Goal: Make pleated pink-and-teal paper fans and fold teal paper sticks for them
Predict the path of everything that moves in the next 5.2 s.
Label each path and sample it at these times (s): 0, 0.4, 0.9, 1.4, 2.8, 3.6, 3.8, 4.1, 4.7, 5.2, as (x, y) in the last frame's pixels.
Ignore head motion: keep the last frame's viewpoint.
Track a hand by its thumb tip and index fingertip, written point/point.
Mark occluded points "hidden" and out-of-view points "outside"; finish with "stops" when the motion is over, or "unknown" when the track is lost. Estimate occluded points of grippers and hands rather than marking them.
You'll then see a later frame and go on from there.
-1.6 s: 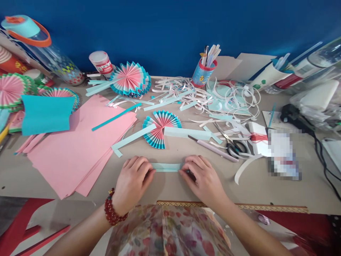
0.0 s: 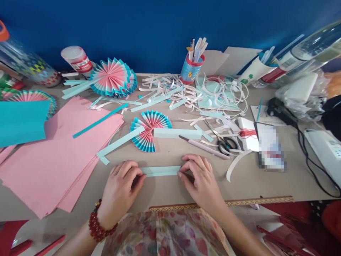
light teal paper strip: (159, 171) (155, 172) (148, 172) (143, 173) (143, 172) (148, 172) (150, 172) stops
left hand: (141, 174)/(140, 178) (141, 174)/(140, 177) (133, 175)/(132, 178) (126, 176)/(125, 179) (123, 179)/(140, 177) (128, 200)/(142, 182) (136, 196)/(147, 180) (143, 196)/(148, 177) (151, 199)/(152, 177) (152, 197)/(153, 176)
right hand: (184, 171)/(184, 173) (175, 177)/(164, 176) (155, 172)/(156, 175) (155, 171)/(156, 176) (154, 175)/(146, 177) (155, 179)/(147, 177) (160, 174)/(154, 172) (161, 171)/(161, 175) (162, 171)/(161, 175) (173, 170)/(172, 174)

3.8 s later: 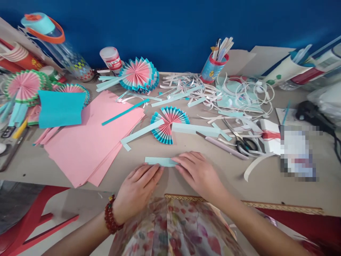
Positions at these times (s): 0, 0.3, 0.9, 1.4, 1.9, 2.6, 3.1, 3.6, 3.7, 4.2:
light teal paper strip: (167, 162) (168, 163) (168, 163) (169, 162) (169, 163) (170, 163) (172, 166) (167, 180) (168, 181) (175, 169)
left hand: (154, 182)/(164, 169) (160, 184)/(165, 167) (167, 187)/(169, 168) (169, 185)/(170, 167) (178, 196)/(176, 167) (178, 196)/(175, 166) (169, 193)/(167, 170) (171, 180)/(177, 182) (171, 180)/(177, 181) (166, 175)/(173, 174)
right hand: (177, 165)/(172, 162) (178, 162)/(177, 166) (179, 163)/(177, 166) (190, 162)/(189, 166) (194, 164)/(189, 166) (213, 177)/(196, 169) (218, 176)/(204, 171) (191, 176)/(184, 170) (192, 173)/(186, 169) (186, 168)/(183, 168)

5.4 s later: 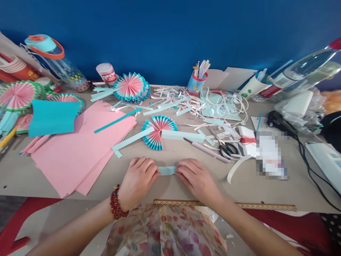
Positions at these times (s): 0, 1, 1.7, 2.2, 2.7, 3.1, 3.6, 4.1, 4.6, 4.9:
light teal paper strip: (164, 171) (169, 169) (170, 169) (169, 169) (162, 169) (156, 169) stops
left hand: (160, 173)/(157, 174) (164, 169)/(162, 173) (164, 168)/(162, 173) (164, 169)/(163, 172) (153, 170)/(153, 173) (141, 168)/(140, 171) (141, 167)/(137, 171) (141, 168)/(134, 171) (132, 168)/(130, 165) (133, 184)/(142, 172)
right hand: (178, 172)/(177, 174) (184, 169)/(184, 173) (186, 170)/(187, 173) (186, 171)/(178, 171) (178, 176)/(170, 174) (182, 174)/(171, 175) (181, 174)/(172, 174) (179, 175)/(171, 174) stops

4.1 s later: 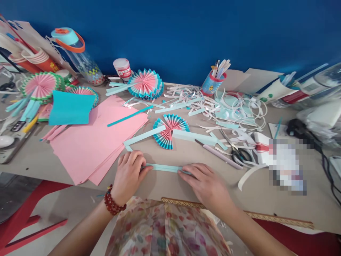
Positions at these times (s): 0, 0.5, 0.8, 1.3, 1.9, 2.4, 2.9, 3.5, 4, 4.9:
light teal paper strip: (165, 168) (162, 168) (164, 169) (169, 168) (172, 169) (173, 169) (171, 170) (163, 163) (168, 164) (168, 164)
left hand: (151, 164)/(144, 167) (142, 164)/(140, 161) (143, 179)/(153, 169) (169, 206)/(167, 165) (176, 215)/(173, 168) (177, 214)/(175, 169) (163, 201)/(161, 165) (153, 171)/(158, 165) (156, 169)/(158, 169) (157, 162)/(154, 163)
right hand: (189, 176)/(180, 174) (190, 176)/(180, 174) (188, 177)/(180, 174) (188, 177)/(180, 174) (188, 178)/(181, 175) (188, 180)/(179, 173) (197, 182)/(190, 174) (175, 171)/(174, 170) (179, 168)/(178, 170) (177, 163)/(182, 164)

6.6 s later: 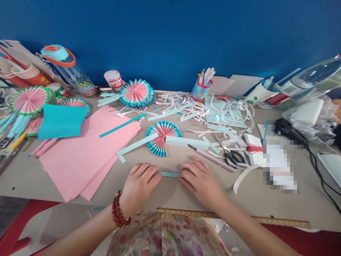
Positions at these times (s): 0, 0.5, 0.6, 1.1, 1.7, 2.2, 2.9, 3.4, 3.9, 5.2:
light teal paper strip: (167, 174) (166, 175) (166, 175) (163, 175) (163, 174) (162, 175) (165, 175) (165, 174) (160, 174) (162, 172)
left hand: (154, 175)/(160, 176) (158, 174)/(159, 176) (158, 174)/(159, 176) (156, 174)/(158, 178) (155, 173)/(155, 175) (157, 172)/(156, 174) (157, 172)/(156, 174) (157, 171)/(156, 174) (153, 171)/(150, 173) (156, 200)/(159, 173)
right hand: (183, 175)/(182, 179) (176, 177)/(176, 180) (176, 177)/(177, 181) (171, 177)/(171, 181) (172, 175)/(173, 178) (173, 175)/(174, 178) (179, 175)/(181, 179) (189, 178)/(180, 176) (172, 186)/(163, 175) (171, 184)/(162, 175)

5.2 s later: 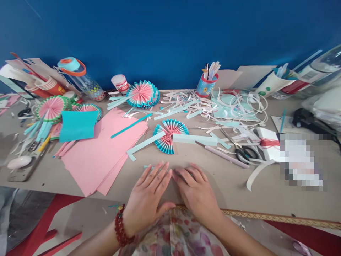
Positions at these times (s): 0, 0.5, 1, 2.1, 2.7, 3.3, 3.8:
light teal paper strip: (170, 169) (173, 173) (174, 174) (162, 171) (155, 168) stops
light teal paper strip: (145, 143) (145, 143) (145, 143) (148, 142) (157, 150) (181, 180) (181, 175)
left hand: (166, 196)/(168, 170) (172, 211)/(172, 172) (171, 210)/(172, 173) (144, 150)/(144, 143) (145, 156)/(149, 152) (171, 178)/(174, 180) (166, 178)/(172, 175)
right hand: (180, 181)/(171, 173) (189, 183)/(180, 174) (189, 190)/(184, 173) (182, 176)/(177, 165) (175, 165)/(170, 161) (199, 183)/(195, 186) (198, 183)/(191, 179)

